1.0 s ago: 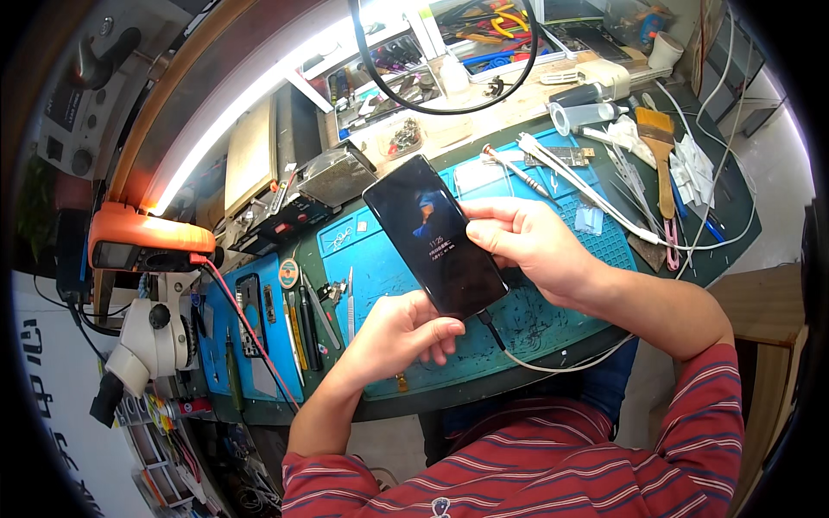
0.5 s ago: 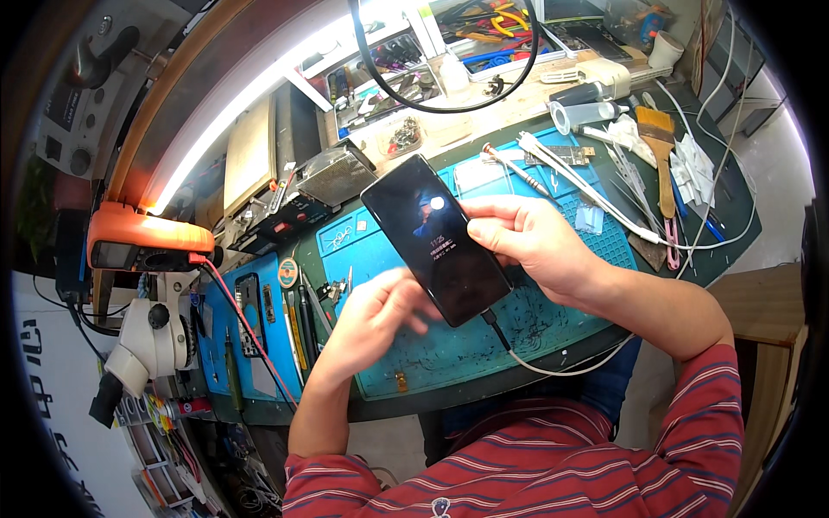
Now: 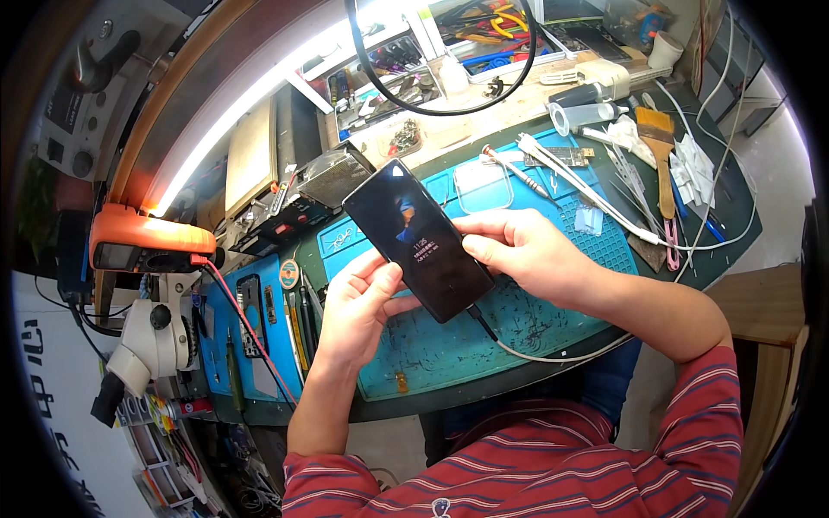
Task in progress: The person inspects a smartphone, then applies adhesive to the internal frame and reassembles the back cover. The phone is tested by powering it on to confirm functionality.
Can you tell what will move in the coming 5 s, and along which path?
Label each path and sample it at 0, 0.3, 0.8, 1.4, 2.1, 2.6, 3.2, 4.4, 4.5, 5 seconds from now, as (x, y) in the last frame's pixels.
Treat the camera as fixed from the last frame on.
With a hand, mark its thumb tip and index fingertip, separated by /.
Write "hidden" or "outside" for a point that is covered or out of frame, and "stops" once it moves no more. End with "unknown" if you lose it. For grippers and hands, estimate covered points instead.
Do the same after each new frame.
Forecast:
black smartphone: (418, 241) (402, 233) (414, 239) (422, 239) (422, 240) (423, 241) (423, 240) (421, 241) (421, 241) (432, 249)
left hand: (396, 265)/(411, 243) (381, 256)/(395, 235) (387, 262)/(401, 240) (398, 269)/(409, 249) (400, 268)/(410, 247) (402, 270)/(411, 248) (401, 270)/(410, 249) (390, 264)/(410, 248) (391, 264)/(410, 248) (371, 251)/(398, 230)
right hand: (465, 246)/(437, 233) (472, 259)/(441, 245) (464, 245)/(437, 235) (470, 240)/(443, 212) (471, 238)/(440, 207) (472, 240)/(440, 209) (472, 237)/(443, 207) (468, 241)/(441, 207) (468, 242)/(441, 206) (469, 239)/(444, 232)

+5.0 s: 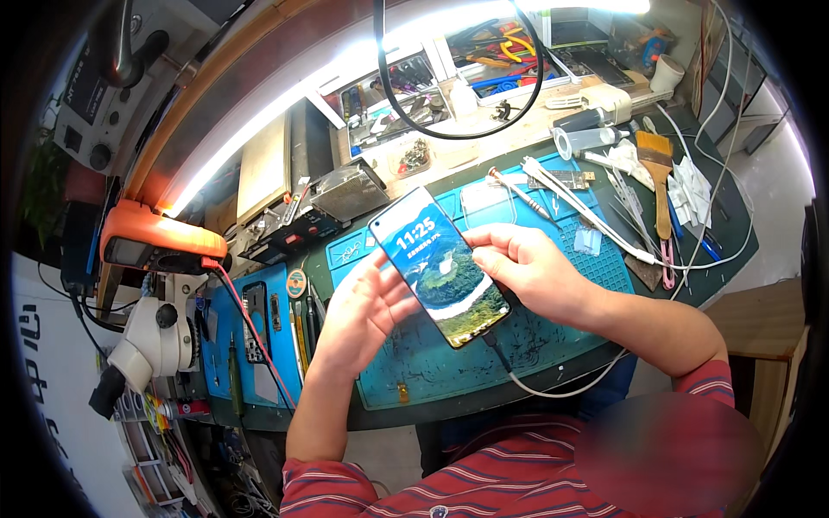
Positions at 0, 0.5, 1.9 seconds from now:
black smartphone: (438, 265) (434, 272) (448, 309)
left hand: (380, 264)/(406, 246) (359, 260)/(382, 241) (377, 263)/(387, 280)
right hand: (474, 257)/(450, 250) (467, 266)/(443, 268) (475, 308)/(462, 297)

